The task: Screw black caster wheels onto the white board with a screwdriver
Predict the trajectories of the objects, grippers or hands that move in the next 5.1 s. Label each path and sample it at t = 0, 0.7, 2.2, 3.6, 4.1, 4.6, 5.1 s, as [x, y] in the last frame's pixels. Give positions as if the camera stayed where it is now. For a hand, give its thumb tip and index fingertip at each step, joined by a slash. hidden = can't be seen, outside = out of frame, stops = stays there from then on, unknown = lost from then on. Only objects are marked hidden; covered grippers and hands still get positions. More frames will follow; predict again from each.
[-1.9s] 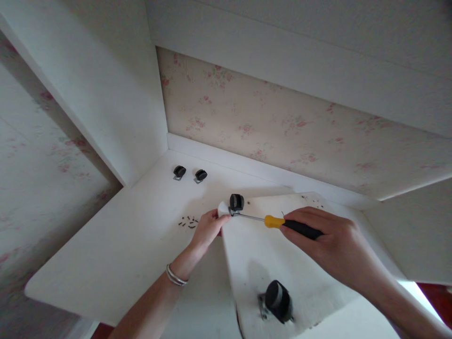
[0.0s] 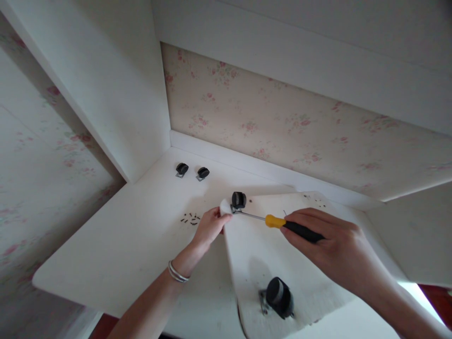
yellow and black screwdriver: [280, 222] [279, 223] [280, 224] [276, 219] [259, 200] [248, 196] [248, 197]
left hand: [232, 216]/[232, 217] [230, 215]/[231, 215] [233, 213]/[237, 214] [234, 215]/[237, 215] [233, 214]/[236, 216] [234, 215]/[236, 216] [228, 211]/[228, 205]
right hand: [289, 228]/[285, 226] [289, 228]/[285, 226] [291, 228]/[286, 225] [285, 222]/[281, 221] [270, 195]/[262, 191] [244, 190]/[250, 182] [242, 185]/[247, 177]

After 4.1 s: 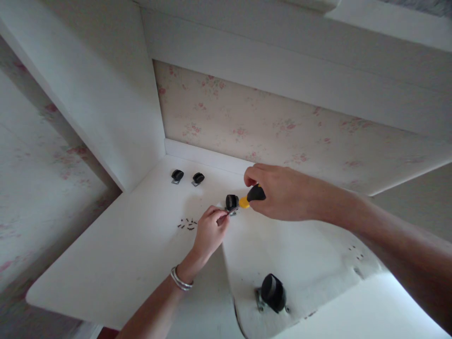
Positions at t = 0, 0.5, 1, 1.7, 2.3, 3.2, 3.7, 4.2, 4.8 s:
yellow and black screwdriver: [247, 200] [237, 197] [237, 197] [239, 196] [241, 193] [237, 194] [238, 199] [238, 196] [236, 202]
left hand: [228, 216]/[230, 218] [228, 216]/[230, 217] [222, 213]/[222, 208] [244, 204]/[239, 196] [244, 201]/[234, 194] [242, 202]/[236, 199] [245, 203]/[230, 201] [244, 206]/[229, 201] [239, 208]/[232, 203]
right hand: [256, 194]/[250, 191] [233, 191]/[239, 184] [230, 187]/[236, 179] [237, 191]/[242, 187] [236, 187]/[250, 179] [233, 192]/[244, 180] [243, 194]/[236, 186] [232, 195]/[252, 187] [225, 195]/[241, 186]

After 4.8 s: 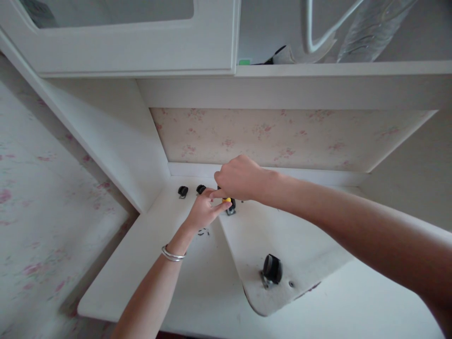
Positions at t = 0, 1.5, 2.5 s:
left hand: [230, 202]/[226, 200] [227, 204]/[225, 205] [228, 228]/[234, 225]
right hand: [212, 191]/[226, 184] [221, 200]/[215, 191] [214, 201]/[235, 191]

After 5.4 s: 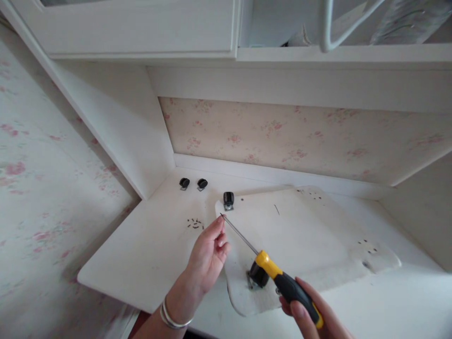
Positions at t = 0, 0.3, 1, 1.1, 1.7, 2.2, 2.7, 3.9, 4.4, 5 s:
yellow and black screwdriver: hidden hidden [285, 229] [282, 224] [235, 185] [226, 183] [220, 185] [217, 184] stops
left hand: [223, 220]/[222, 223] [224, 225]/[225, 228] [214, 203]/[228, 196] [213, 203]/[227, 194] [218, 206]/[217, 204] [222, 208]/[219, 211] [222, 207]/[218, 211] [222, 189]/[216, 184] stops

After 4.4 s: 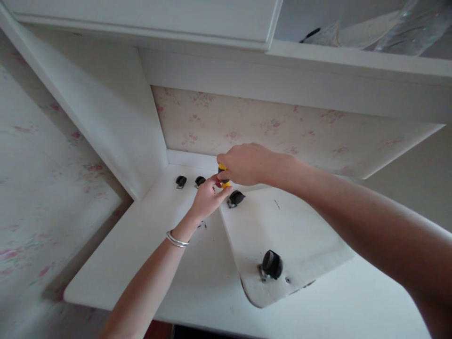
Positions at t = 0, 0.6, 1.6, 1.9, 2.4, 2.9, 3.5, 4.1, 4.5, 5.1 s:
yellow and black screwdriver: [225, 180] [224, 181] [219, 180] [223, 183] [224, 182] [218, 179] [220, 183] stops
left hand: [232, 187]/[226, 184] [231, 187]/[227, 183] [229, 185]/[223, 186] [229, 189]/[225, 181] [227, 188]/[227, 187] [228, 187]/[224, 187] [224, 217]/[224, 224] [229, 219]/[225, 232] stops
right hand: [223, 174]/[227, 169] [220, 175]/[227, 169] [221, 179]/[218, 170] [217, 175]/[226, 171] [225, 182]/[224, 171] [212, 181]/[212, 170] [210, 181]/[208, 176] [209, 186]/[202, 178] [210, 177]/[201, 171] [209, 183]/[200, 177]

